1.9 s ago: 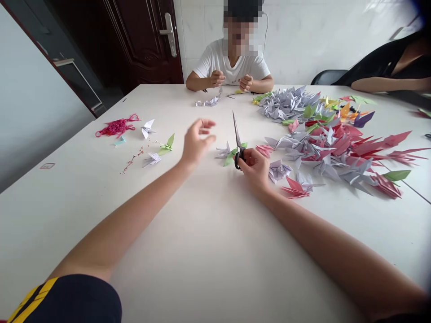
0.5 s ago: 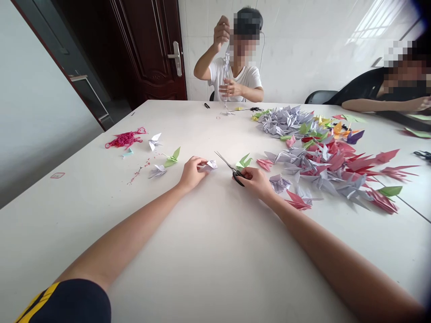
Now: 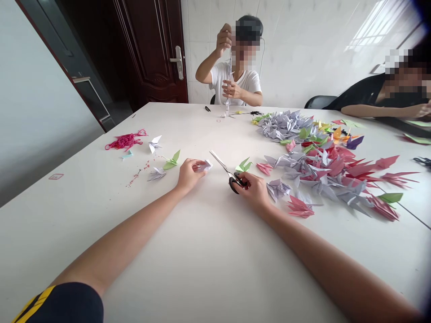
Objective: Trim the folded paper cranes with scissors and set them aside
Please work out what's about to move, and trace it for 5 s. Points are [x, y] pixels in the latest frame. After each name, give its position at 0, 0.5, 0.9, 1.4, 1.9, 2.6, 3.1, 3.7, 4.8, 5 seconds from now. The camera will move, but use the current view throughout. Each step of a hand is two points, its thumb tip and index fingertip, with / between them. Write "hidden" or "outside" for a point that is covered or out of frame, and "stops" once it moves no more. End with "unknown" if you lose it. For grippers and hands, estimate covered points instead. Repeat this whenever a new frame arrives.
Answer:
black-handled scissors: [228, 172] [228, 172] [231, 171] [227, 173] [224, 177] [226, 173] [224, 177] stops
pale lavender paper crane: [204, 166] [212, 176] [215, 179] [205, 166] [203, 166] [206, 163] [205, 162] [206, 163] [207, 161] [206, 160]
left hand: [206, 172]/[205, 164] [205, 166]/[210, 161] [215, 185]/[223, 173] [208, 162]/[210, 162] [202, 155]/[204, 164] [204, 159]/[206, 164] [206, 164]/[206, 160] [206, 164]/[206, 162] [205, 162]/[204, 159] [205, 162]/[204, 158]

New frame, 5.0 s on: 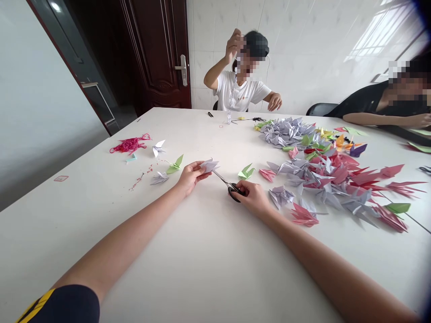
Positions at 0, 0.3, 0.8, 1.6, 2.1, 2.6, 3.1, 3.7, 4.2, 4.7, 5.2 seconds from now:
right hand: [232, 192]/[237, 195] [231, 195]/[237, 197] [234, 193]/[236, 189] [235, 191]/[236, 185] [233, 193]/[234, 189] [234, 192]/[234, 190] stops

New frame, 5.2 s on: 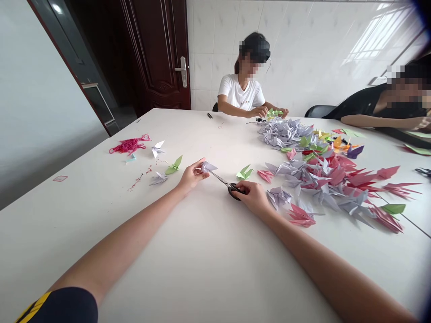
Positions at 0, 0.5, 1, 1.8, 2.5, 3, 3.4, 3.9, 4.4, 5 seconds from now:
left hand: [210, 173]/[206, 158] [209, 170]/[207, 159] [205, 166]/[204, 161] [206, 167]/[205, 163] [208, 173]/[207, 168] [208, 171]/[205, 167] [205, 168]/[202, 165] [205, 169]/[203, 164] stops

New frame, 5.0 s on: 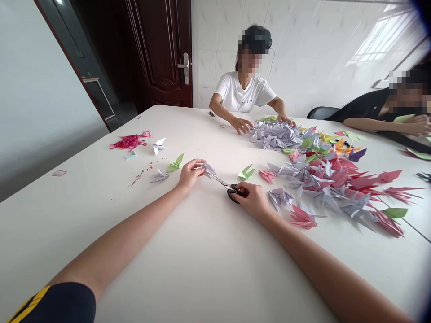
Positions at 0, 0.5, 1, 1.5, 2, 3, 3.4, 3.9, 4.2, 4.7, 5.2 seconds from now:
black-handled scissors: [224, 184] [225, 184] [225, 184] [224, 184] [249, 166] [260, 160] [267, 166] [269, 164] [281, 166] [286, 172] [283, 173]
pale lavender paper crane: [208, 169] [207, 167] [207, 168] [206, 168] [194, 165] [188, 159] hidden hidden hidden hidden hidden
left hand: [207, 168]/[207, 163] [207, 169]/[205, 164] [207, 170]/[206, 164] [206, 169]/[205, 163] [191, 162]/[191, 159] [198, 167]/[202, 160] [195, 167]/[199, 161] stops
right hand: [231, 194]/[236, 194] [232, 193]/[237, 194] [231, 194]/[237, 195] [231, 193]/[237, 195] [251, 180]/[256, 173] [256, 172]/[267, 163] [264, 171]/[273, 168] [269, 171]/[278, 166] [281, 172]/[291, 166] [286, 178]/[297, 169] [288, 182]/[291, 170]

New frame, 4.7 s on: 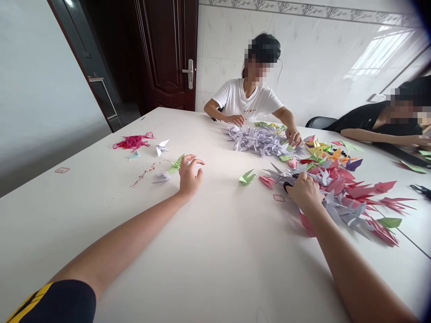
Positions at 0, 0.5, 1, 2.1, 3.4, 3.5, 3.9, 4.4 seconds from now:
black-handled scissors: [286, 179] [283, 179] [279, 174] [221, 204] [232, 187] [235, 186] [232, 187] [243, 183]
pale lavender paper crane: hidden hidden hidden [232, 199] [230, 194] [229, 192] [229, 195] [226, 190]
pale lavender paper crane: hidden hidden hidden hidden [224, 197] [224, 199] [220, 214] [220, 214]
left hand: [199, 169]/[204, 166] [199, 169]/[204, 166] [199, 170]/[204, 167] [229, 197]/[234, 183] [228, 189]/[227, 185] [228, 192]/[228, 183] [230, 202]/[231, 193] [227, 186]/[224, 186]
right hand: [286, 184]/[297, 176] [288, 188]/[291, 176] [284, 183]/[289, 173] [238, 203]/[225, 196] [233, 195]/[240, 186] [234, 194]/[241, 185] [232, 196]/[238, 187] [233, 192]/[241, 188]

